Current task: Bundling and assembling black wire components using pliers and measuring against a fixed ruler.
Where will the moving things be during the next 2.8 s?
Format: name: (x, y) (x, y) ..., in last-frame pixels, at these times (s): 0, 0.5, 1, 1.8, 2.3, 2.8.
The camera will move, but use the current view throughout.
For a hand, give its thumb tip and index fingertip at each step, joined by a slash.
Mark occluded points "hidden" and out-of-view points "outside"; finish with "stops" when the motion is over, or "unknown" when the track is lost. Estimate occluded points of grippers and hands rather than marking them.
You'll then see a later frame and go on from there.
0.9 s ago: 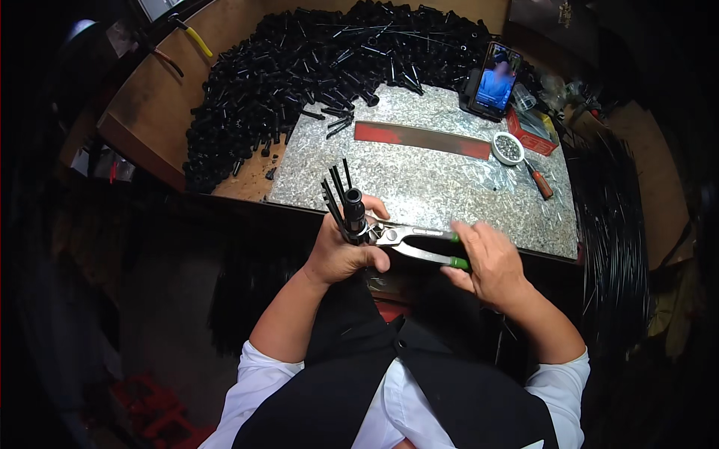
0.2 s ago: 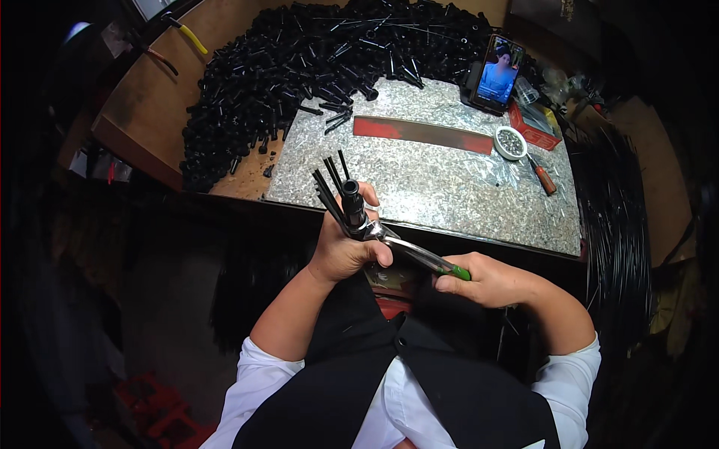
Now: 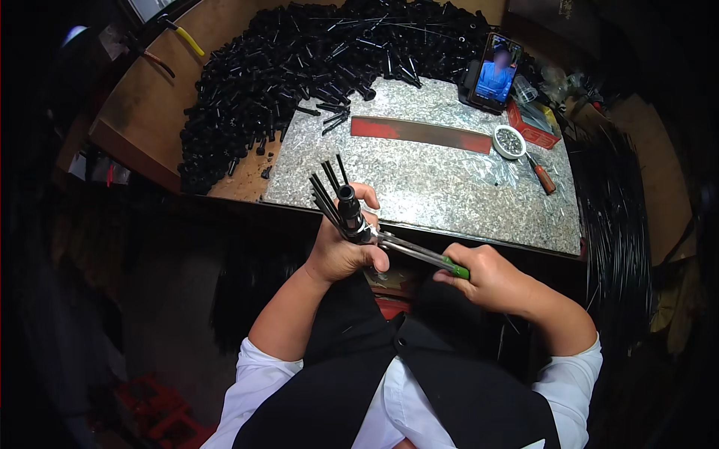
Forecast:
bundle of black ribs with tubular runner: (347, 210) (367, 220) (347, 210) (387, 230) (386, 217) (351, 223)
green-handled metal pliers: (411, 251) (429, 255) (427, 245) (437, 191) (443, 185) (416, 187)
left hand: (380, 271)/(366, 205) (406, 278)/(375, 224) (379, 246)/(364, 218) (406, 248)/(399, 245) (404, 234)/(395, 227) (387, 236)/(374, 235)
right hand: (439, 281)/(455, 271) (474, 263)/(491, 251) (453, 272)/(463, 257) (415, 242)/(422, 222) (415, 240)/(425, 219) (406, 244)/(419, 222)

